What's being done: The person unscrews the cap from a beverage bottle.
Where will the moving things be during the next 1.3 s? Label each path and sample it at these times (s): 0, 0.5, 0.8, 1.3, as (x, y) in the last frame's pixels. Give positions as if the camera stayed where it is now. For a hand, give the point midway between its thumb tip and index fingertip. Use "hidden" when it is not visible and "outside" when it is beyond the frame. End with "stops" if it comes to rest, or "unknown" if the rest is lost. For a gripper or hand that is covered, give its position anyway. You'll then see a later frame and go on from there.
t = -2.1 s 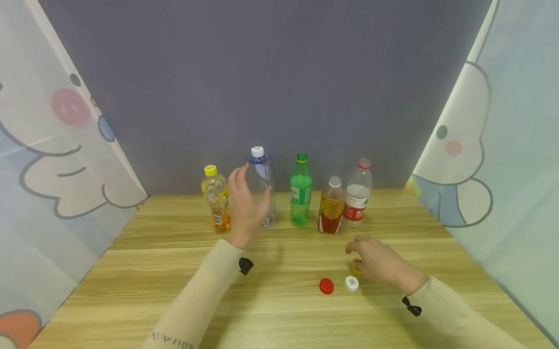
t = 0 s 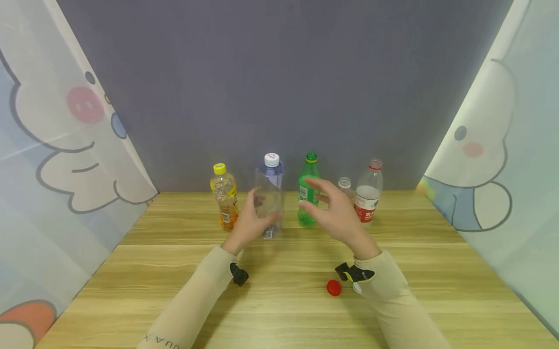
clear square bottle with blue neck: (271, 198) (272, 204) (276, 206) (280, 212)
white cap with red logo: (272, 159) (281, 176) (295, 187) (304, 196)
left hand: (269, 201) (267, 212) (269, 216) (268, 218)
right hand: (301, 192) (303, 191) (306, 190) (313, 191)

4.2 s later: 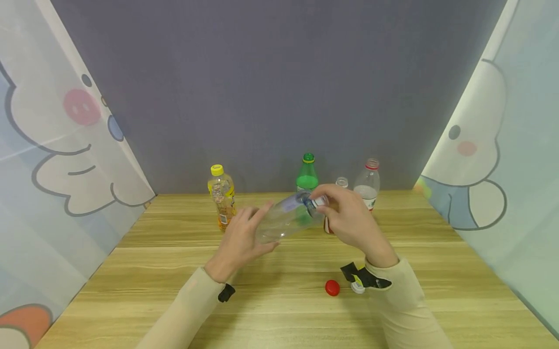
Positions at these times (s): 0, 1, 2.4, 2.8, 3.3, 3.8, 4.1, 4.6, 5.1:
clear square bottle with blue neck: (282, 219) (282, 219) (281, 218) (281, 218) (281, 218) (280, 218) (280, 217) (278, 216) (275, 210)
white cap with red logo: (319, 203) (321, 202) (318, 201) (317, 202) (318, 202) (319, 204) (319, 204) (321, 197) (327, 195)
left hand: (274, 229) (273, 228) (271, 226) (271, 225) (271, 225) (270, 226) (270, 226) (268, 224) (263, 220)
right hand: (316, 205) (315, 198) (312, 202) (309, 203) (312, 202) (311, 206) (311, 207) (318, 200) (324, 197)

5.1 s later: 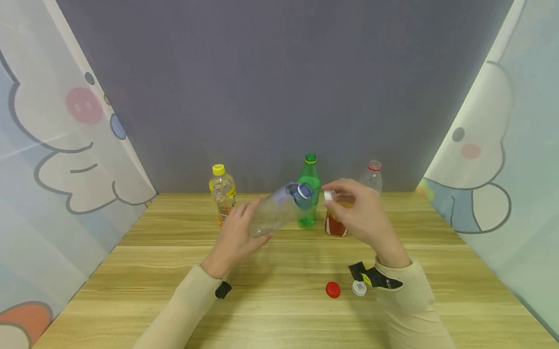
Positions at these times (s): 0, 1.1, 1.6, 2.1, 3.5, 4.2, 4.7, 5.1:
clear square bottle with blue neck: (276, 210) (265, 194) (268, 189) (270, 186) (272, 182) (272, 189) stops
white cap with red logo: (328, 196) (334, 220) (336, 236) (341, 251) (347, 263) (347, 266) stops
left hand: (265, 221) (259, 206) (265, 198) (267, 194) (267, 186) (269, 193) (270, 197) (268, 200)
right hand: (326, 199) (332, 224) (335, 242) (341, 258) (345, 276) (336, 260) (330, 243) (322, 233)

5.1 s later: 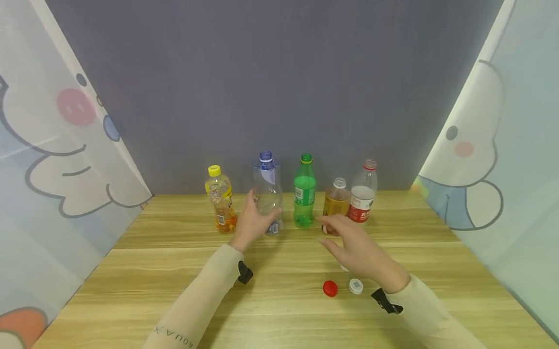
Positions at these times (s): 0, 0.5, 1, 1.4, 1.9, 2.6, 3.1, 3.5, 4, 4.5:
yellow-labeled bottle with orange base: (221, 200) (221, 200) (221, 200) (221, 200) (221, 200) (222, 201) (228, 204) (238, 207) (248, 208) (262, 209)
bright yellow bottle cap: (214, 170) (214, 170) (214, 170) (214, 170) (214, 170) (216, 172) (226, 177) (243, 183) (256, 184) (274, 186)
left hand: (264, 200) (249, 204) (213, 192) (211, 192) (218, 193) (221, 195) (227, 201) (239, 207) (250, 209) (264, 208)
right hand: (319, 233) (306, 223) (295, 218) (282, 215) (272, 207) (265, 203) (271, 199) (276, 199) (281, 196) (286, 193)

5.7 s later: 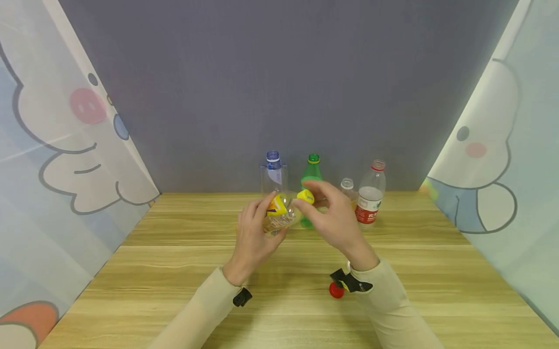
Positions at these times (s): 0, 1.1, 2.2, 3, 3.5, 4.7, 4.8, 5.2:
right hand: (298, 196) (306, 204) (304, 209) (306, 207) (303, 209) (302, 212) (301, 208) (308, 206)

